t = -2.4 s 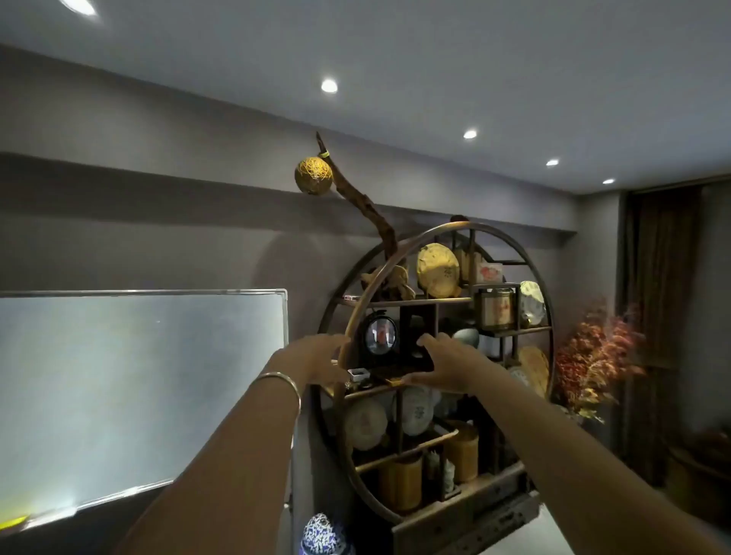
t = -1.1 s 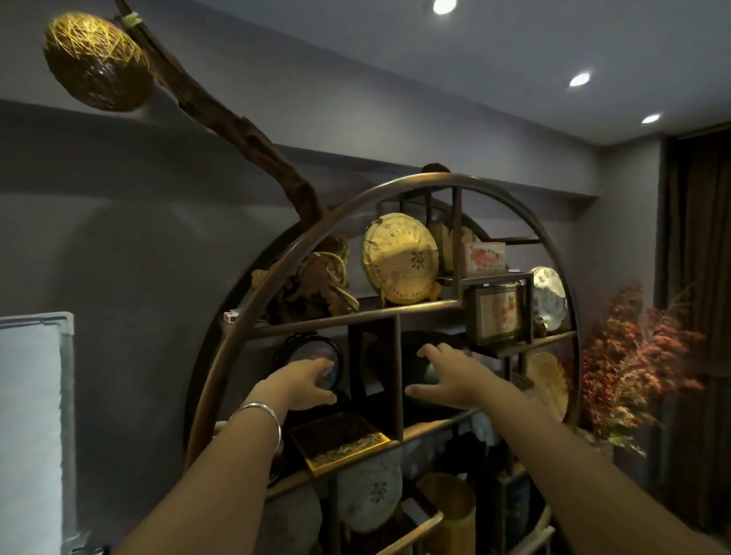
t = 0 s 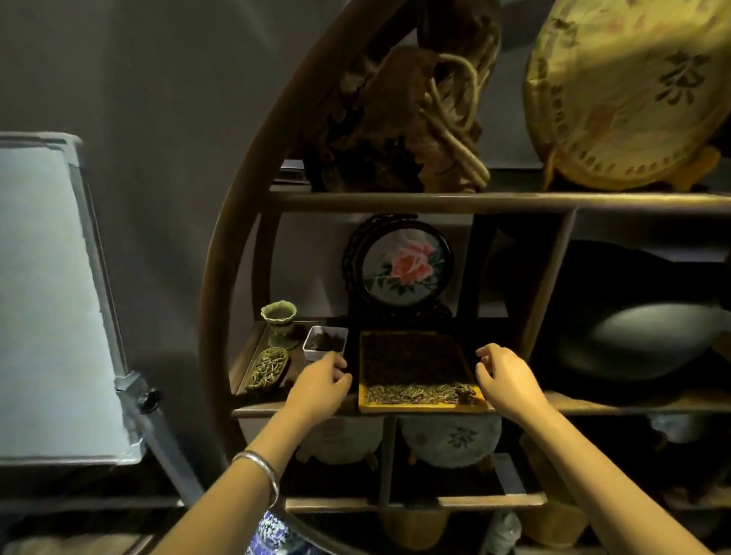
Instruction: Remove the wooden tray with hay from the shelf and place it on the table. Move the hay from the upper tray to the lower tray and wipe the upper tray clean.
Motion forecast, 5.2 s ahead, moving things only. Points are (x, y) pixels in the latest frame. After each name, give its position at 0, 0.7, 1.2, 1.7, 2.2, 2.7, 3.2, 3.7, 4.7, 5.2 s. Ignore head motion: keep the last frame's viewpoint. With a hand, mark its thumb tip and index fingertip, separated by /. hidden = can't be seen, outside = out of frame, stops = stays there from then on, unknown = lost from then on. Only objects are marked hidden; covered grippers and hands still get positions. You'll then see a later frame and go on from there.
square wooden tray: (416, 371) (413, 372) (406, 371) (415, 399) (501, 482) hidden hidden hidden hidden hidden
loose pile of hay: (416, 373) (413, 373) (407, 372) (416, 397) (501, 483) hidden hidden hidden hidden hidden
left hand: (349, 373)/(347, 365) (362, 377)/(360, 386) (350, 381)/(352, 381) (341, 414)/(347, 411) (390, 457)/(397, 452) outside unknown
right hand: (476, 362)/(478, 349) (470, 377)/(472, 386) (465, 378)/(467, 393) (484, 401)/(464, 402) (606, 552)/(570, 540) unknown

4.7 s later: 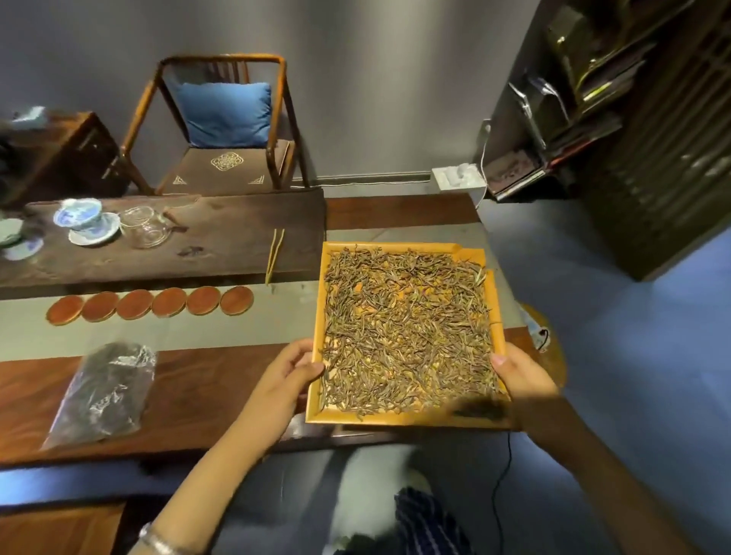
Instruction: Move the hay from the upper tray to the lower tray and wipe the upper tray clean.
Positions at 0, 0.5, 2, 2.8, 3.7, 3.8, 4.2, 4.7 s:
square wooden tray: (407, 332) (405, 345) (383, 363) (384, 363) (385, 367) (385, 367) (383, 372) (382, 365)
loose pile of hay: (407, 332) (405, 345) (373, 363) (398, 343) (436, 327) (436, 323) (435, 325) (438, 317)
left hand: (321, 366)/(333, 349) (339, 390)/(347, 367) (329, 388)/(335, 372) (330, 389)/(335, 372) (331, 394)/(337, 377) (333, 391)/(340, 374) (326, 396)/(333, 381) (325, 392)/(331, 377)
right hand: (487, 350)/(469, 357) (475, 338)/(461, 354) (416, 337)/(413, 317) (347, 355)/(344, 336) (373, 329)/(372, 317) (345, 334)/(338, 316) (382, 342)/(375, 330) (371, 361)/(370, 342)

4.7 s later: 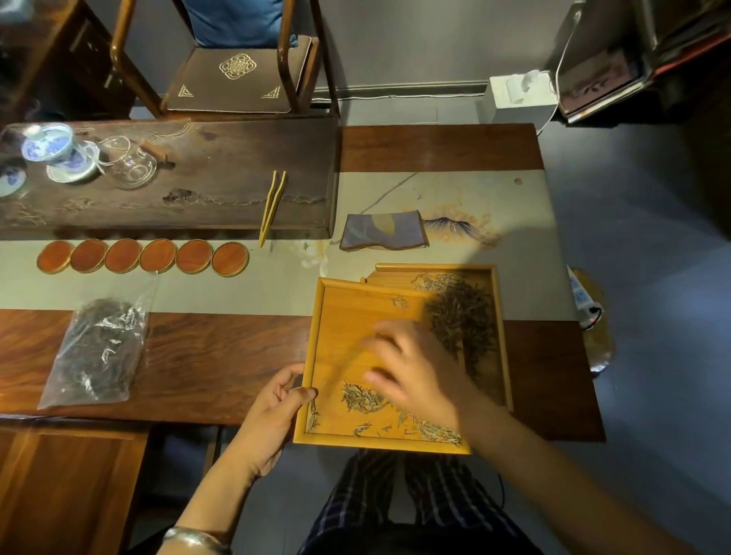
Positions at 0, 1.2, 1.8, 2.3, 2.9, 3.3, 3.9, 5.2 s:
square wooden tray: (384, 364) (370, 363) (371, 376) (376, 377) (365, 372) (371, 374) (367, 380) (367, 381)
loose pile of hay: (460, 319) (458, 310) (445, 297) (469, 305) (456, 299) (459, 294) (446, 295) (473, 320)
left hand: (313, 392)/(322, 372) (292, 390)/(304, 371) (293, 393)/(307, 374) (298, 392)/(311, 373) (288, 389)/(300, 373) (291, 386)/(305, 369) (287, 395)/(301, 378) (286, 396)/(299, 379)
right hand: (367, 368)/(370, 340) (414, 383)/(428, 341) (449, 307)/(450, 303) (398, 316)/(423, 298) (418, 365)/(427, 332) (422, 369)/(436, 315) (455, 304)/(451, 299) (424, 260)/(425, 272)

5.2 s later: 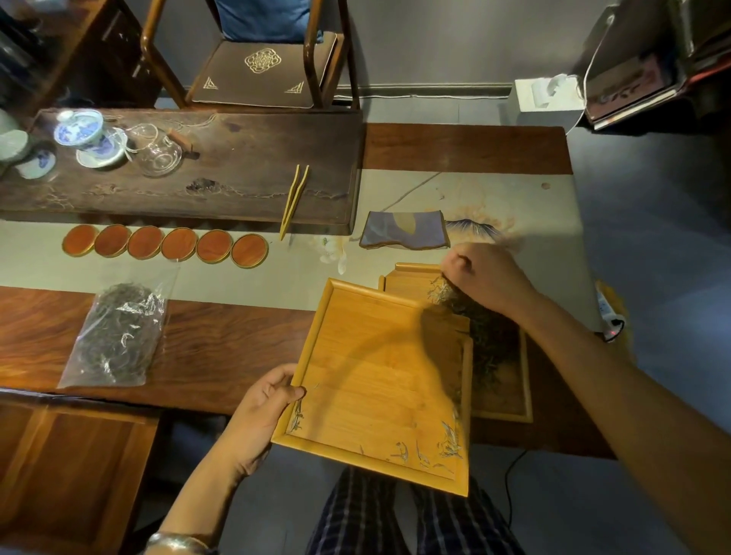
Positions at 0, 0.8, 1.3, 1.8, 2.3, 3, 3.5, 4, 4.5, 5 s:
square wooden tray: (384, 381) (395, 374) (409, 359) (424, 349) (410, 338) (402, 320) (406, 318) (390, 325) (380, 337) (370, 329)
gray tea cloth: (404, 230) (385, 225) (402, 270) (354, 360) (371, 379) (413, 362) (359, 359) (463, 368) (452, 349) (467, 386)
left hand: (302, 391)/(315, 375) (314, 385)/(326, 369) (330, 376)/(340, 358) (341, 357)/(354, 346) (332, 351)/(345, 342) (327, 337)/(339, 328) (326, 338)/(342, 331) (309, 337)/(325, 328) (298, 346)/(313, 333) (288, 340)/(304, 329)
right hand: (448, 261)/(448, 274) (398, 232)/(392, 220) (407, 285)/(394, 258) (333, 391)/(346, 374) (362, 404)/(364, 408) (425, 377)/(415, 354) (348, 370)/(352, 355) (444, 381)/(450, 372) (439, 361)/(446, 349) (453, 404)/(453, 392)

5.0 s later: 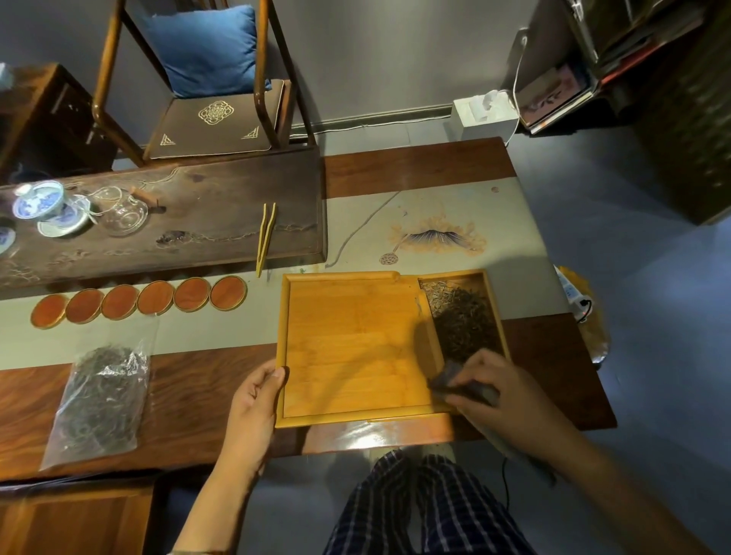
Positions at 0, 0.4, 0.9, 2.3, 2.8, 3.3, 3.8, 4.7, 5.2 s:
square wooden tray: (358, 346) (366, 345) (371, 357) (377, 355) (374, 361) (370, 354) (382, 360) (367, 358) (373, 347)
gray tea cloth: (457, 381) (436, 377) (443, 302) (371, 303) (434, 296) (424, 328) (428, 285) (430, 298) (361, 343)
left hand: (281, 370)/(295, 357) (292, 366)/(305, 352) (292, 374)/(308, 361) (302, 377)/(313, 361) (297, 380)/(310, 366) (292, 376)/(305, 362) (300, 382)/(314, 368) (289, 378)/(301, 363) (297, 367)/(309, 353)
right hand: (447, 401)/(445, 389) (433, 382)/(428, 367) (433, 302)/(435, 290) (369, 315)/(370, 309) (435, 293)/(440, 284) (416, 332)/(420, 323) (425, 287)/(429, 277) (426, 300)/(429, 288) (355, 353)/(356, 340)

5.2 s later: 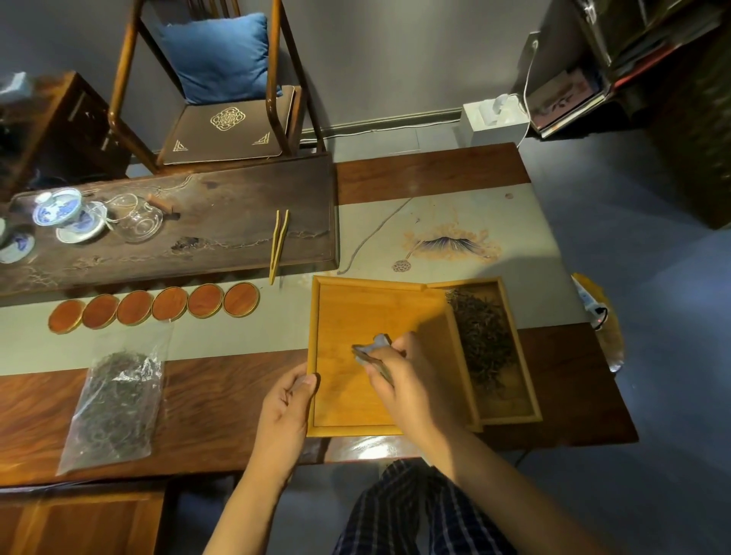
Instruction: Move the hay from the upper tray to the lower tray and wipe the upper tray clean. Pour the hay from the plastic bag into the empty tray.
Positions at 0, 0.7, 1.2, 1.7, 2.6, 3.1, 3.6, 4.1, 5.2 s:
square wooden tray: (388, 357) (308, 366) (294, 352) (270, 343) (209, 381) (232, 380) (224, 380) stops
gray tea cloth: (375, 351) (384, 238) (382, 257) (404, 251) stops
clear plastic bag of hay: (117, 406) (117, 406) (117, 406) (117, 406) (117, 406) (117, 406) (117, 406) (135, 389) (120, 409)
left hand: (312, 377)/(324, 362) (233, 407)/(246, 389) (219, 391)/(233, 375) (183, 392)/(196, 370) (153, 418)/(157, 405) (179, 414)/(178, 407) (162, 400)/(159, 389) (129, 357)/(92, 342) (112, 381)/(99, 360)
right hand: (370, 363)/(371, 350) (376, 234)/(371, 228) (368, 259)/(371, 240) (351, 323)/(345, 323) (273, 375)/(267, 386) (289, 379)/(292, 374) (271, 359)/(289, 347) (132, 328)/(141, 318) (116, 353)/(124, 358)

